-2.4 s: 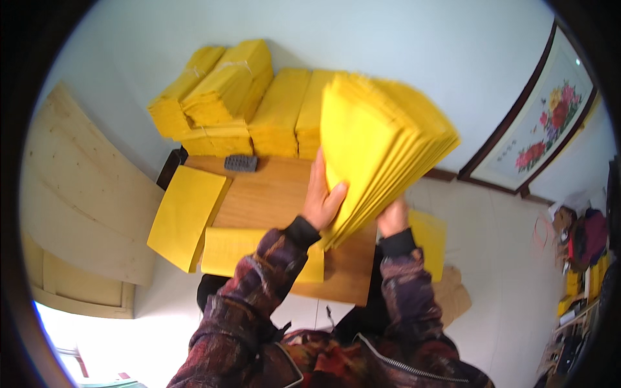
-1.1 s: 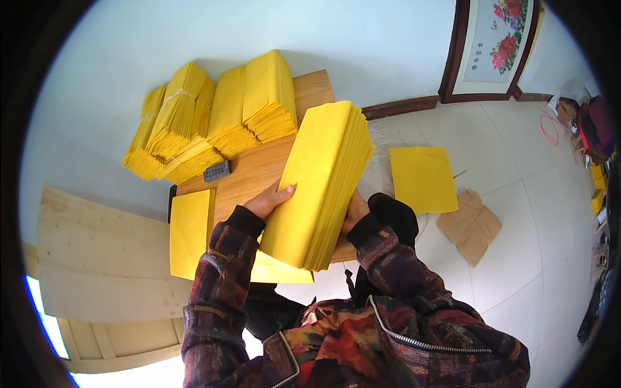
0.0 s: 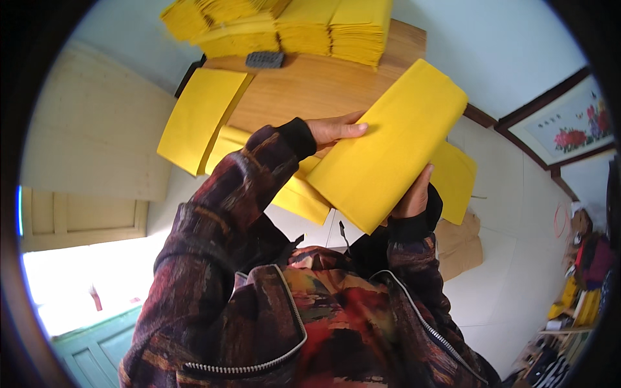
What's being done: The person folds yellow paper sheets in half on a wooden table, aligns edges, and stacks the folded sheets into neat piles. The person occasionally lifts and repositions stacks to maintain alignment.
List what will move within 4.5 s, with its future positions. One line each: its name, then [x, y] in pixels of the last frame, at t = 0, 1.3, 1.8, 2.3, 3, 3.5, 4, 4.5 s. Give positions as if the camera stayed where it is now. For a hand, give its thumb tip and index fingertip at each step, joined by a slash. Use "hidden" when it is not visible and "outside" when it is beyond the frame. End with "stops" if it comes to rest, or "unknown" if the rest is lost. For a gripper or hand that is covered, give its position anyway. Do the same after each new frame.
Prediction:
thick stack of folded yellow paper: [388, 145] [403, 144] [406, 144] [405, 148] [400, 146] [386, 133] [381, 127] [368, 132]
yellow paper sheet: [286, 189] [286, 189] [289, 186] [286, 182] [296, 146] [268, 123] stops
left hand: [368, 125]/[381, 119] [280, 190]/[294, 191] [274, 165]/[279, 147] [280, 152]/[279, 145] [282, 102]/[283, 87] [367, 131]/[371, 92] [380, 83]/[376, 70] [365, 70]/[381, 87]
right hand: [436, 166]/[410, 144] [443, 157]/[422, 140] [448, 167]/[430, 152] [449, 167]/[431, 153] [445, 157]/[422, 144] [418, 156]/[406, 146] [414, 146]/[402, 138] [427, 121]/[414, 112]

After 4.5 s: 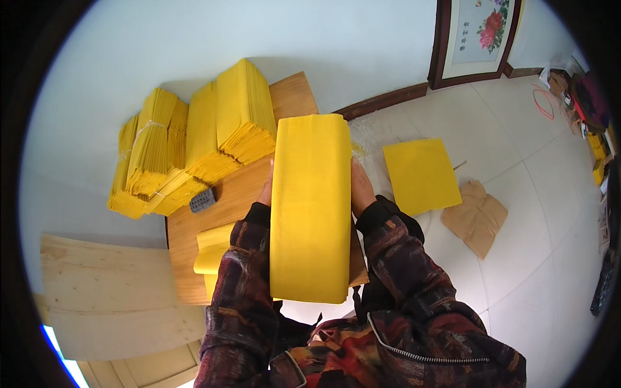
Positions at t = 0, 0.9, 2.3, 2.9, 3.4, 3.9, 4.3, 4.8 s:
thick stack of folded yellow paper: [311, 207] [323, 202] [317, 200] [306, 204] [301, 205] [301, 202] [230, 117] [209, 53]
left hand: [271, 159]/[297, 159] [315, 231]/[311, 196] [301, 228]/[299, 195] [288, 236]/[283, 203] [280, 238]/[276, 206] [289, 248]/[269, 211] [197, 131]/[182, 86] [187, 46]/[186, 46]
right hand: [350, 159]/[338, 157] [348, 215]/[341, 206] [353, 191]/[350, 182] [357, 201]/[343, 197] [332, 219]/[323, 197] [344, 211]/[327, 195] unknown

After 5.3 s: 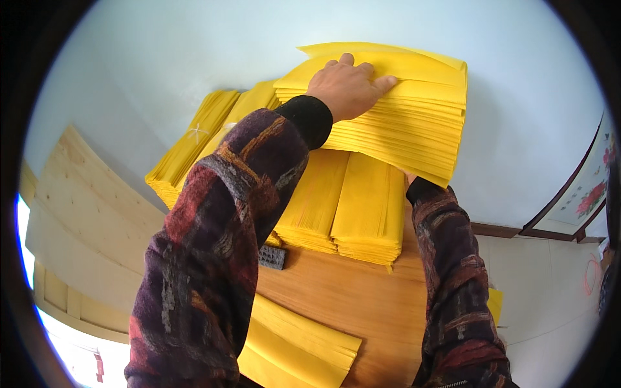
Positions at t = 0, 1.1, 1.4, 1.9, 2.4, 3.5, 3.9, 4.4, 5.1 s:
thick stack of folded yellow paper: [383, 107] [384, 128] [382, 126] [371, 121] [366, 122] [364, 121] [363, 122] stops
left hand: [389, 80]/[364, 75] [382, 111]/[363, 97] [372, 116]/[356, 96] [349, 132]/[336, 96] [326, 177]/[312, 158] [324, 172]/[308, 152] [334, 153]/[345, 158] [341, 157]/[352, 153] [344, 153]/[356, 149]

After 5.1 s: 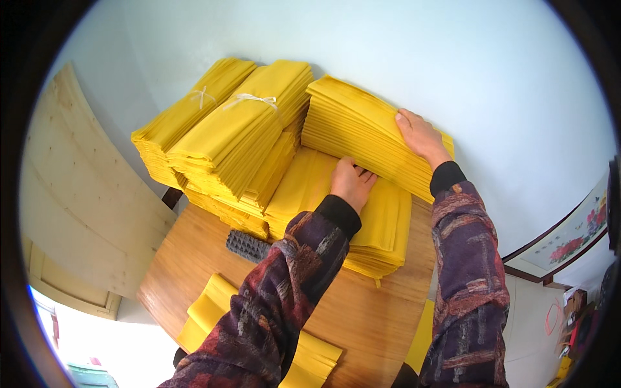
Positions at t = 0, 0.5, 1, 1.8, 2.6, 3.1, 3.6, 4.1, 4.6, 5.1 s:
left hand: [353, 157]/[364, 156] [359, 143]/[370, 141] [360, 151]/[364, 145] [313, 160]/[304, 152] [344, 178]/[332, 151] [341, 183]/[331, 155] [335, 185]/[333, 164] [331, 203]/[334, 178] stops
right hand: [399, 116]/[401, 111] [419, 122]/[422, 114] [417, 125]/[420, 118] [422, 129]/[424, 122] [420, 127]/[423, 121] [393, 123]/[401, 112] [400, 108]/[408, 96] [448, 169]/[434, 166] [449, 157]/[434, 151] [447, 157]/[431, 151]

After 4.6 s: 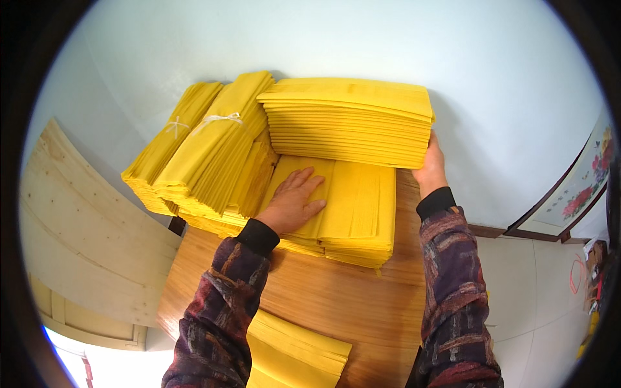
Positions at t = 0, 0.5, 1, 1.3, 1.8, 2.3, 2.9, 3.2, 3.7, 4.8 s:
yellow paper sheet: [293, 354] [293, 354] [293, 354] [293, 354] [293, 354] [293, 354] [293, 354] [293, 354] [246, 381] outside
left hand: [321, 204]/[319, 178] [319, 205]/[317, 179] [308, 191]/[307, 157] [303, 144]/[298, 103] [343, 109]/[347, 88] [358, 116]/[358, 88] [275, 286]/[284, 253] [224, 358]/[228, 341] outside/[238, 376] [275, 387]/[274, 372]
right hand: [431, 130]/[416, 127] [429, 131]/[412, 129] [441, 137]/[429, 139] [449, 122]/[438, 120] [441, 113]/[421, 104] [439, 114]/[421, 101] [454, 202]/[443, 194] [462, 297]/[456, 285] [347, 355]/[347, 339] outside/[330, 383]

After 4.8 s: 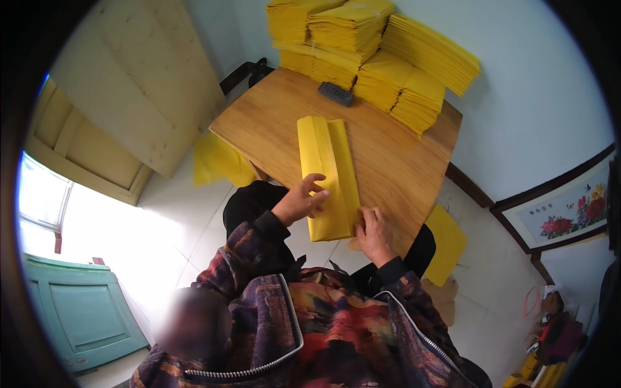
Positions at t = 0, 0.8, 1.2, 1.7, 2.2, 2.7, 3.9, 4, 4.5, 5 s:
yellow paper sheet: [328, 178] [330, 180] [330, 181] [329, 182] [328, 182] [327, 183] [413, 187] [414, 186] [415, 185] [418, 194]
left hand: [323, 193]/[321, 184] [314, 188]/[302, 162] [313, 188]/[301, 160] [323, 184]/[312, 156] [324, 183]/[315, 154] [326, 196]/[319, 166] [411, 198]/[417, 173] [412, 196]/[418, 171] [389, 192]/[392, 165] [333, 197]/[334, 174]
right hand: [357, 225]/[362, 210] [363, 219]/[365, 210] [363, 219]/[366, 210] [362, 218]/[365, 209] [355, 219]/[359, 208] [374, 223]/[378, 213] [414, 224]/[435, 211] [416, 220]/[435, 206] [414, 221]/[423, 210] [416, 232]/[421, 218]

